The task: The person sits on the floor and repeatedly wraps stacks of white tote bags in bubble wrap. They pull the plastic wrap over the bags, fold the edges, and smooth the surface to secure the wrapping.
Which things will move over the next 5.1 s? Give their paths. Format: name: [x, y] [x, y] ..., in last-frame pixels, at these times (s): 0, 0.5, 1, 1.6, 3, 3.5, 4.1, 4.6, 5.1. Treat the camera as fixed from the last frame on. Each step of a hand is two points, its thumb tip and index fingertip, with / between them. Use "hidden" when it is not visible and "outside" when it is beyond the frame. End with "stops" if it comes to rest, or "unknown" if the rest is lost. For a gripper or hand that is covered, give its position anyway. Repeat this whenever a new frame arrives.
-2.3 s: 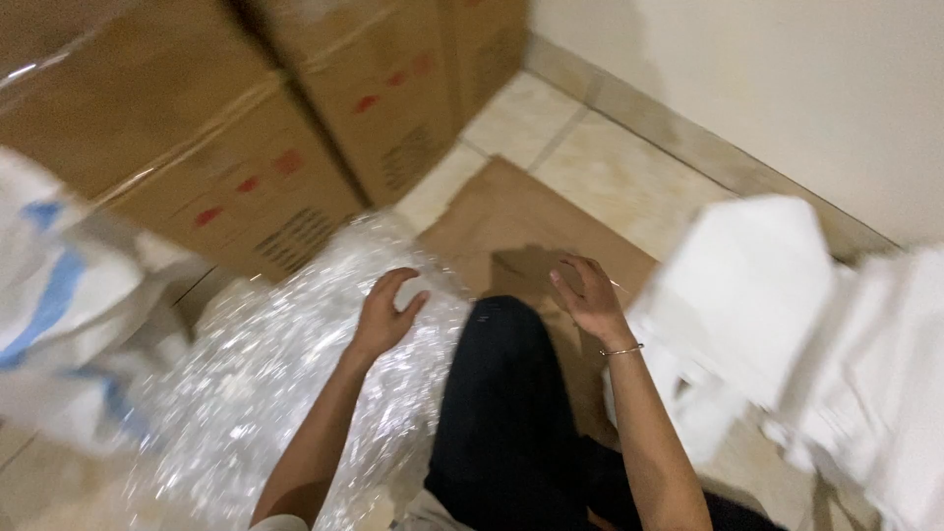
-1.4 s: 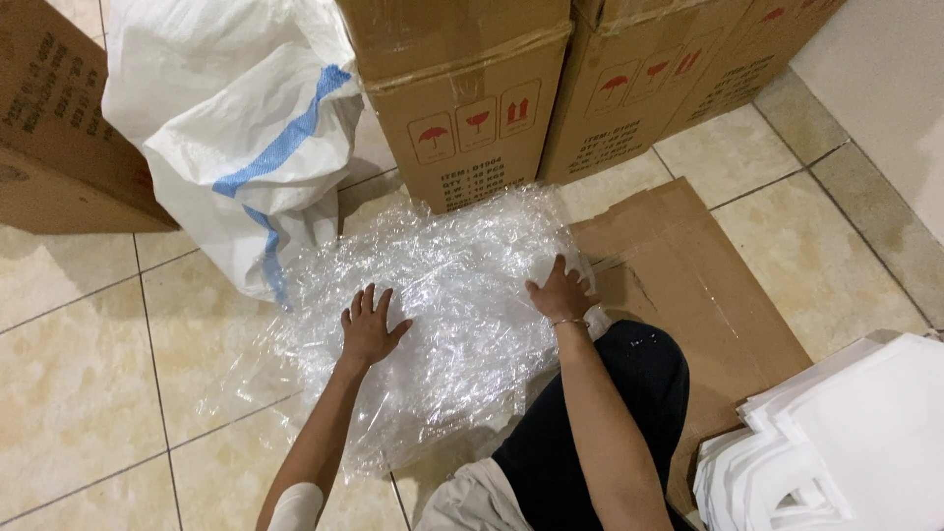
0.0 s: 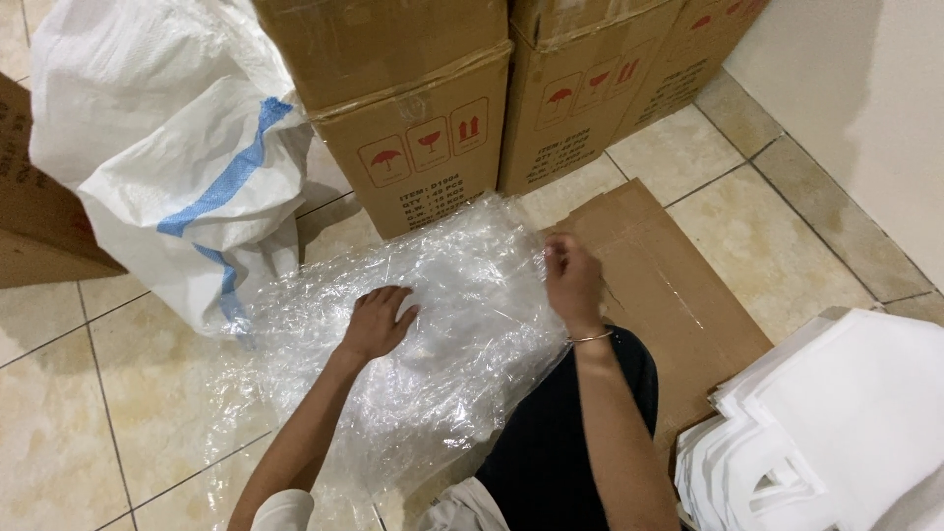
clear plastic bag: [435, 302] [646, 249] [799, 349] outside [838, 368] outside [921, 311] [774, 298] [770, 284]
left hand: [414, 309]/[411, 292] [392, 337]/[386, 319] [574, 282]/[575, 265] outside [816, 449]/[848, 444] outside [884, 509]/outside [781, 404]/[803, 399] [798, 341]/[836, 328]
right hand: [550, 249]/[549, 242] [823, 215]/[844, 207] outside [842, 435]/[851, 436] [776, 443]/[786, 426] [934, 310]/outside [846, 258]/outside [698, 301]/[731, 282] [709, 352]/[763, 314]

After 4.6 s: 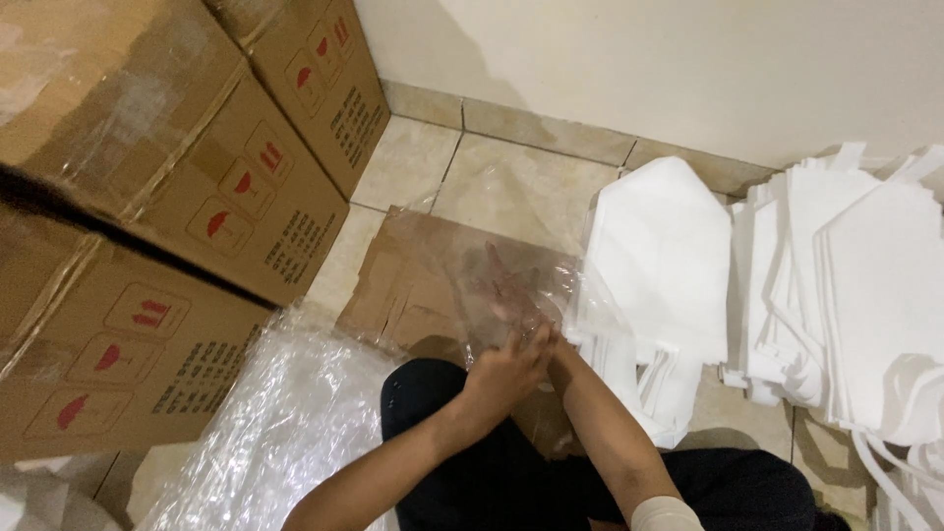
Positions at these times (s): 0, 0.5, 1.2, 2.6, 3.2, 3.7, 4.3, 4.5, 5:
clear plastic bag: [501, 258] [479, 257] [464, 222] [499, 238] stops
left hand: [537, 355]/[548, 339] [507, 302]/[518, 274] [512, 311]/[527, 292] [586, 361]/[623, 355] [630, 331]/[629, 325] [633, 337]/[624, 307] [615, 314]/[609, 294] [613, 315]/[606, 295] [599, 332]/[618, 296]
right hand: [478, 285]/[491, 251] [503, 327]/[516, 267] [508, 319]/[514, 270] [699, 394]/[687, 357] [692, 388]/[699, 362] [715, 382]/[707, 360] [712, 378]/[710, 362] [708, 386]/[704, 358] [698, 379]/[693, 366]

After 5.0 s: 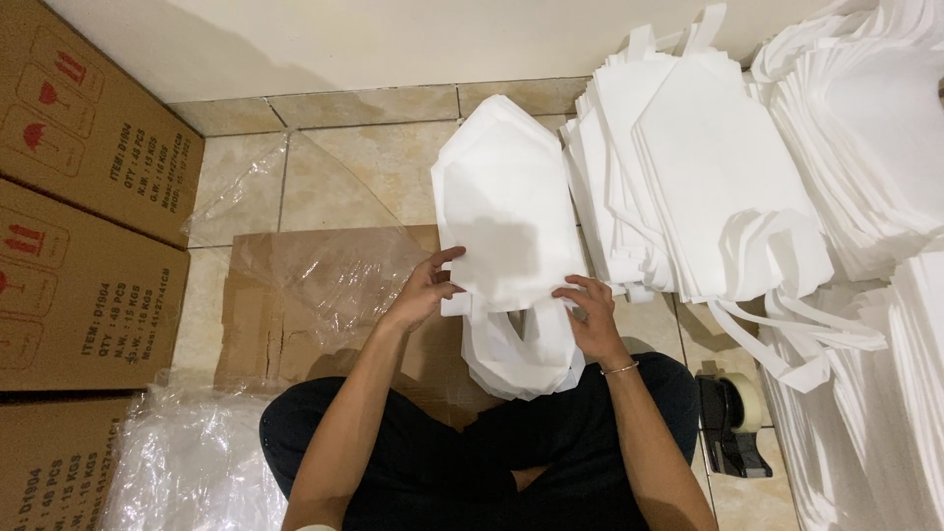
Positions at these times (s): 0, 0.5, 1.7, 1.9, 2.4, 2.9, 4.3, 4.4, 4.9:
white tote bag: [507, 214] [505, 216] [509, 221] [509, 220] [506, 225] [509, 228] [565, 281] [562, 283] [522, 385]
left hand: [450, 296]/[461, 252] [460, 300]/[475, 291] [495, 304]/[481, 302] [490, 296]/[477, 299] [481, 303]/[449, 263] [486, 307]/[471, 273] [427, 321]/[436, 302] [390, 328]/[400, 309] [357, 326]/[378, 297]
right hand: [559, 305]/[551, 294] [567, 320]/[550, 299] [548, 292]/[567, 299] [555, 285]/[563, 282] [544, 297]/[541, 290] [503, 343]/[523, 283] [619, 310]/[616, 303] [623, 317]/[621, 306] [602, 404]/[591, 394]

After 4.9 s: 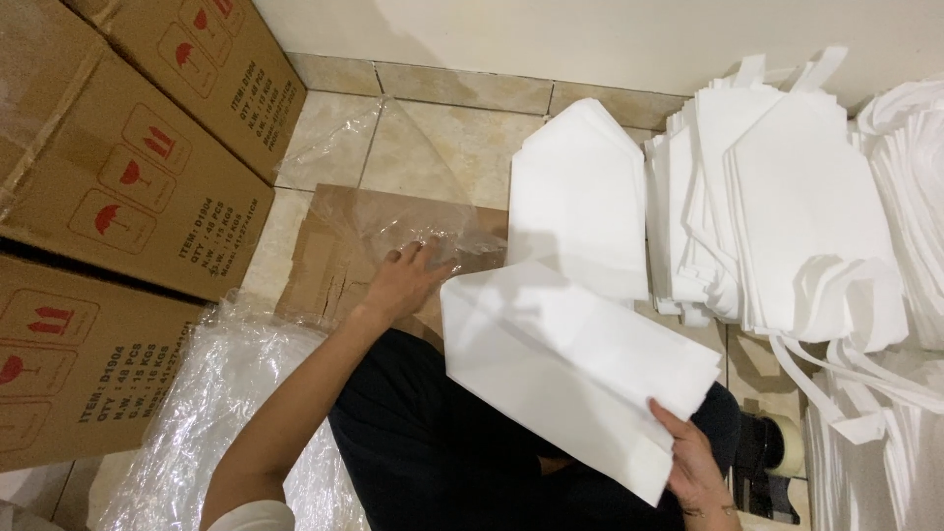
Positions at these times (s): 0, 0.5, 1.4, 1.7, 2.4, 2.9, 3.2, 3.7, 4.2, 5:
clear plastic bag: [391, 196] [383, 194] [384, 192] [398, 201] [400, 186] [424, 217] [423, 226] [419, 208] [433, 206] [432, 176]
white tote bag: [578, 369] [523, 308] [488, 276] [465, 239] [427, 203] [445, 231] [439, 239] [430, 219] [468, 201] [526, 285]
left hand: [428, 282]/[454, 260] [413, 249]/[433, 223] [387, 278]/[435, 234] [394, 287]/[446, 242] [430, 271]/[463, 239] [422, 279]/[449, 234] [445, 274]/[450, 237] [426, 250]/[442, 218] [393, 288]/[423, 253] [414, 268]/[435, 223]
right hand: [649, 407]/[637, 397] [577, 348]/[575, 337] [530, 314]/[521, 306] [507, 273]/[503, 266] [457, 266]/[454, 245] [475, 254]/[473, 251] [462, 257]/[488, 271] [455, 232]/[465, 244] [512, 237]/[501, 239] [570, 316]/[573, 316]

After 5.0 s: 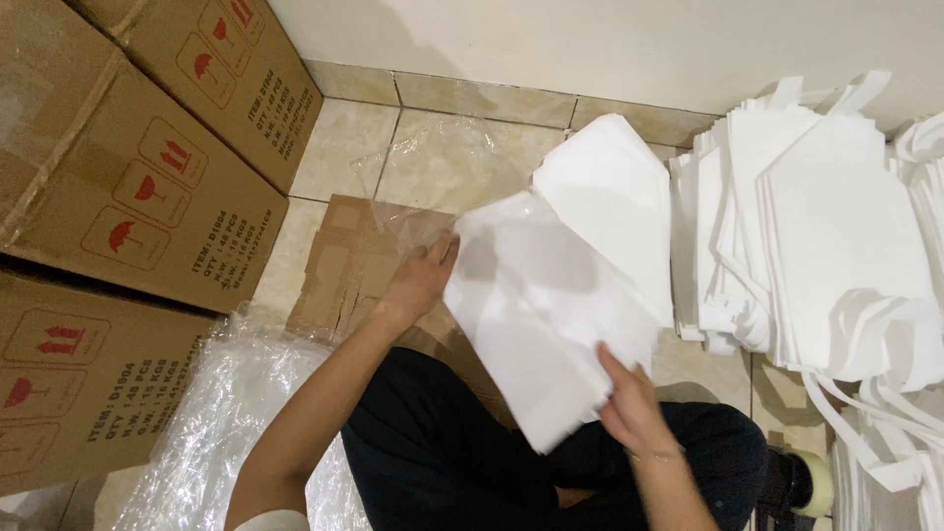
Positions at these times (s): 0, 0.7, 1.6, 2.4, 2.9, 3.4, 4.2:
clear plastic bag: [450, 192] [465, 197] [454, 217] [420, 189] [404, 198] [411, 204] [427, 216]
white tote bag: [549, 313] [567, 399] [479, 238] [421, 186] [410, 199] [411, 204] [433, 219]
white tote bag: [612, 199] [612, 199] [612, 199] [612, 199] [612, 199] [612, 199] [612, 225]
left hand: [431, 288]/[454, 243] [437, 261]/[474, 224] [436, 305]/[477, 276] [446, 288]/[460, 270] [452, 293]/[463, 277] [455, 297]/[467, 275] [562, 301]/[544, 275]
right hand: [595, 349]/[596, 345] [651, 486]/[594, 452] [484, 300]/[472, 284] [434, 272]/[413, 236] [448, 280]/[423, 249] [465, 299]/[453, 273] [652, 306]/[671, 301]

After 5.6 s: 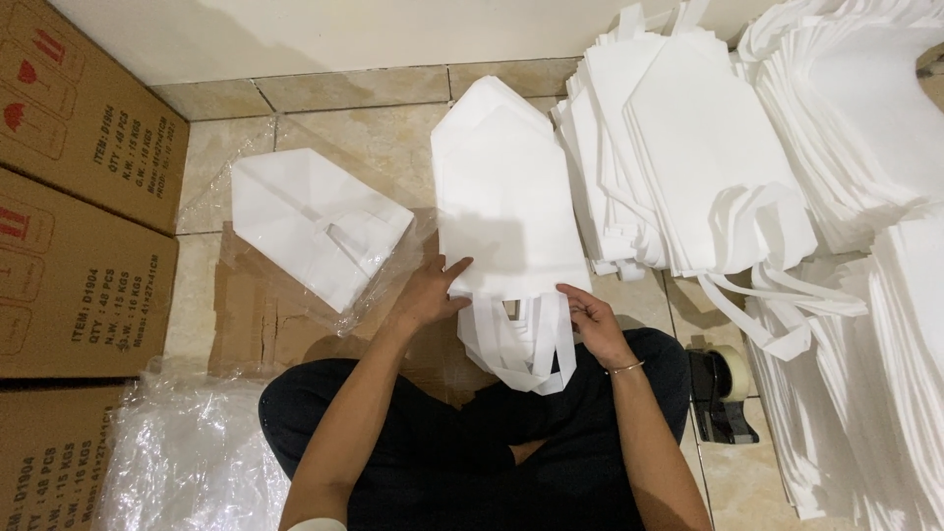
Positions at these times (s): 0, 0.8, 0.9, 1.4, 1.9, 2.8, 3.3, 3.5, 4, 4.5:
white tote bag: [504, 195] [505, 194] [504, 195] [509, 204] [511, 212] [511, 208] [512, 211] [512, 211] [518, 213] [510, 200]
left hand: [465, 299]/[467, 259] [486, 294]/[489, 292] [494, 293]/[490, 292] [505, 314]/[491, 297] [493, 285]/[479, 277] [523, 295]/[483, 261] [505, 289]/[475, 253] [504, 271]/[472, 250] [481, 267]/[466, 237] [525, 282]/[522, 220]
right hand: [571, 314]/[558, 288] [565, 294]/[563, 302] [561, 290]/[568, 307] [561, 276]/[568, 305] [521, 301]/[539, 272] [527, 284]/[533, 270] [525, 292]/[529, 262] [556, 281]/[580, 252] [573, 282]/[570, 260] [508, 281]/[527, 233]

